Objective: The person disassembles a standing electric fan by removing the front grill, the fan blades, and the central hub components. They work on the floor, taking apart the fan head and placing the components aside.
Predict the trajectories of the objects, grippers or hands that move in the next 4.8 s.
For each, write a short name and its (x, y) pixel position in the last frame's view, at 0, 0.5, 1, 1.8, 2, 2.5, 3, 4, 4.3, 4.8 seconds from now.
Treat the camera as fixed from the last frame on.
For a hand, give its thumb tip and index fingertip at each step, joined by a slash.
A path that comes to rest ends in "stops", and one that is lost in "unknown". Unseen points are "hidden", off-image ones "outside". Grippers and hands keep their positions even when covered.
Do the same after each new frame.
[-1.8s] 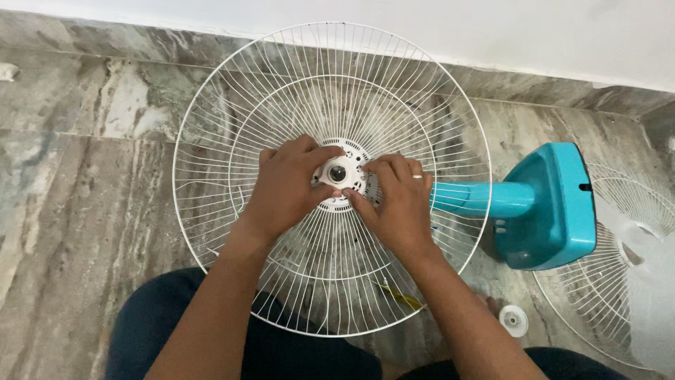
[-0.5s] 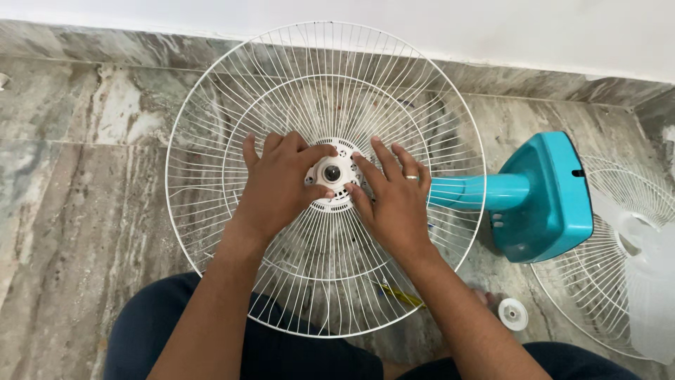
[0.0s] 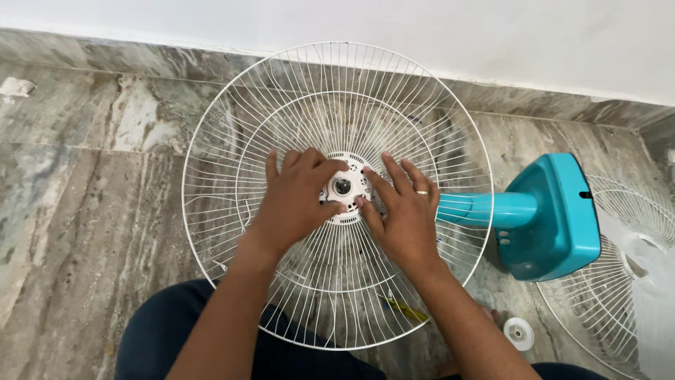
left hand: (344, 212)/(345, 170) (340, 214)/(334, 169) (349, 210)/(337, 160) (339, 212)/(334, 173) (335, 207)/(345, 165) (346, 205)/(331, 177) (332, 206)/(342, 158) (318, 203)/(325, 183) (312, 194)/(324, 182) (313, 196)/(330, 177)
right hand: (359, 202)/(366, 171) (359, 200)/(366, 171) (356, 204)/(367, 171) (368, 195)/(372, 174) (362, 201)/(371, 172) (355, 205)/(371, 173) (359, 201)/(372, 170) (349, 212)/(372, 175) (357, 203)/(372, 173) (354, 206)/(372, 174)

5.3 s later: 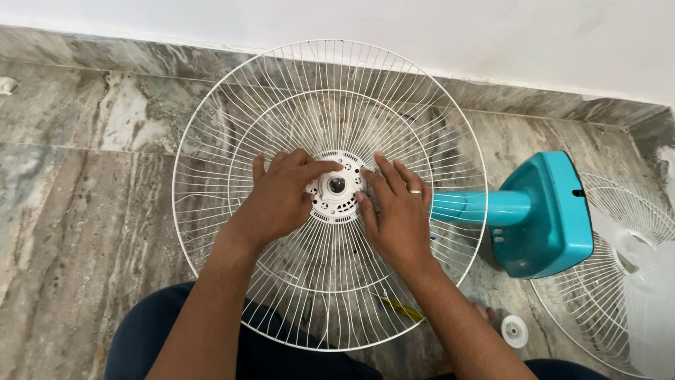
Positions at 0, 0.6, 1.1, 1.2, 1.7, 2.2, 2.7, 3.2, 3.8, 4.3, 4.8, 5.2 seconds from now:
left hand: (309, 196)/(337, 171) (314, 194)/(339, 164) (307, 194)/(320, 175) (310, 195)/(333, 153) (305, 196)/(318, 177) (309, 196)/(328, 172) (311, 196)/(317, 191) (310, 199)/(322, 174) (310, 199)/(322, 173) (309, 200)/(326, 171) (313, 196)/(335, 157) (312, 199)/(331, 167)
right hand: (357, 197)/(364, 171) (355, 198)/(365, 171) (345, 207)/(367, 173) (346, 205)/(365, 172) (342, 211)/(366, 174) (352, 201)/(364, 172) (348, 208)/(366, 173) (341, 213)/(366, 175) (341, 213)/(366, 175) (351, 203)/(365, 173) stops

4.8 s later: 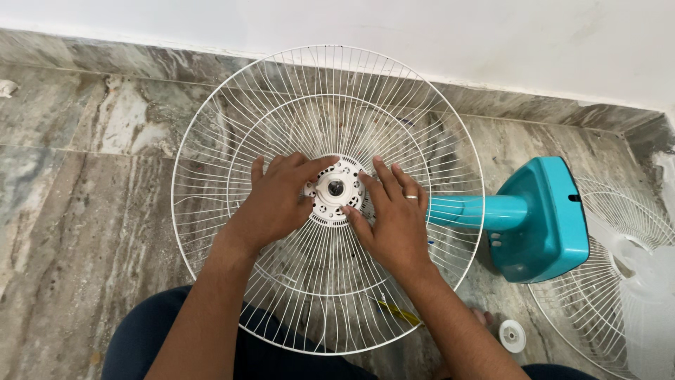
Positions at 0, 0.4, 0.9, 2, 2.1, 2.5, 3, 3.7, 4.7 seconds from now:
left hand: (312, 200)/(335, 161) (312, 202)/(330, 170) (309, 201)/(322, 162) (312, 202)/(328, 171) (309, 203)/(322, 177) (314, 203)/(330, 157) (312, 201)/(333, 159) (311, 202)/(326, 173) (311, 202)/(315, 183)

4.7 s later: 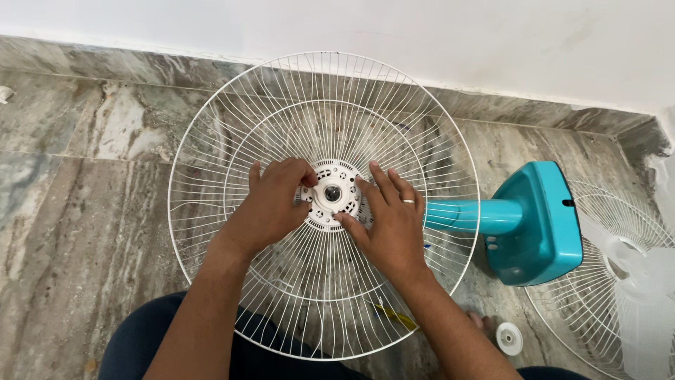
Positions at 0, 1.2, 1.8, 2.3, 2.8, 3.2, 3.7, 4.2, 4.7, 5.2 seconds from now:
left hand: (307, 205)/(312, 187) (311, 203)/(329, 163) (307, 207)/(319, 165) (307, 205)/(311, 188) (308, 206)/(321, 179) (306, 204)/(311, 187) (326, 211)/(320, 187) (330, 211)/(327, 190) (333, 195)/(331, 188) (332, 185)/(336, 168)
right hand: (338, 220)/(360, 183) (349, 208)/(359, 180) (350, 207)/(360, 179) (337, 219)/(361, 183) (348, 207)/(360, 181) (341, 214)/(361, 182) (343, 210)/(358, 181) (347, 210)/(354, 184) (343, 216)/(355, 188) (348, 208)/(356, 173)

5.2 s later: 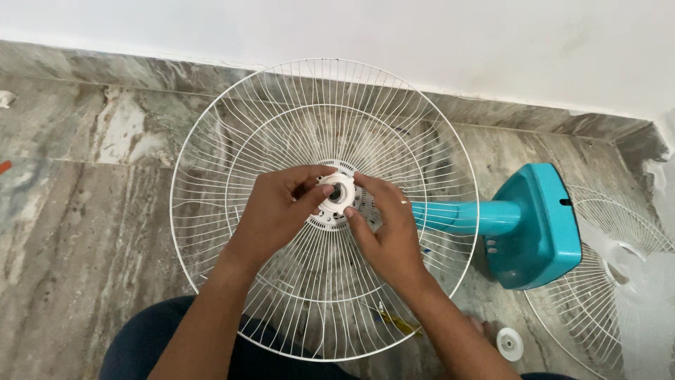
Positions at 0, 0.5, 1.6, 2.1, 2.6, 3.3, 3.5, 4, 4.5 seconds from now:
white plastic ring lock nut: (336, 192) (340, 196) (380, 190) (638, 289) (611, 299) (597, 288) (599, 297) stops
left hand: (332, 190)/(336, 173) (329, 185)/(338, 176) (371, 203)/(375, 166) (651, 314)/(657, 275) (616, 307)/(618, 286) (588, 301)/(605, 277) (635, 312)/(651, 284) (558, 232)/(579, 192) (315, 193)/(309, 163)
right hand: (348, 212)/(356, 177) (336, 227)/(352, 175) (378, 220)/(398, 165) (659, 306)/(654, 268) (628, 315)/(632, 298) (629, 294)/(637, 285) (668, 282)/(674, 273) (626, 241)/(634, 227) (369, 224)/(368, 203)

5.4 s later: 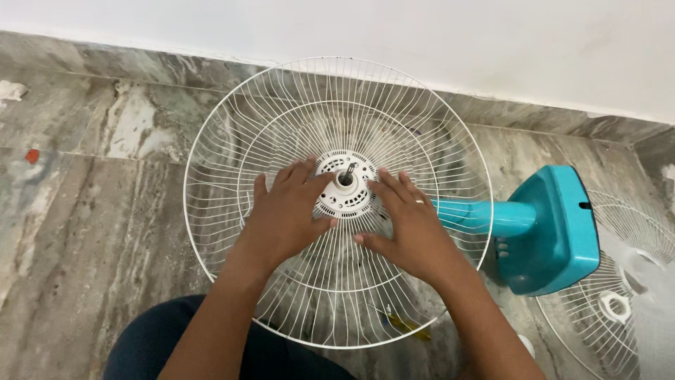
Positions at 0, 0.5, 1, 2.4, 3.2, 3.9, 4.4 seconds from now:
white wire rear fan grill: (344, 186) (344, 186) (344, 190) (347, 201) (357, 201) (373, 189) (448, 177)
left hand: (333, 226)/(332, 174) (334, 225)/(328, 172) (333, 232)/(324, 180) (239, 241)/(196, 196) (210, 229)/(188, 190) (215, 226)/(186, 180) (255, 237)/(222, 180)
right hand: (356, 243)/(370, 184) (360, 241)/(371, 183) (362, 237)/(370, 179) (462, 264)/(479, 227) (469, 267)/(506, 219) (489, 261)/(530, 218) (584, 286)/(653, 229)

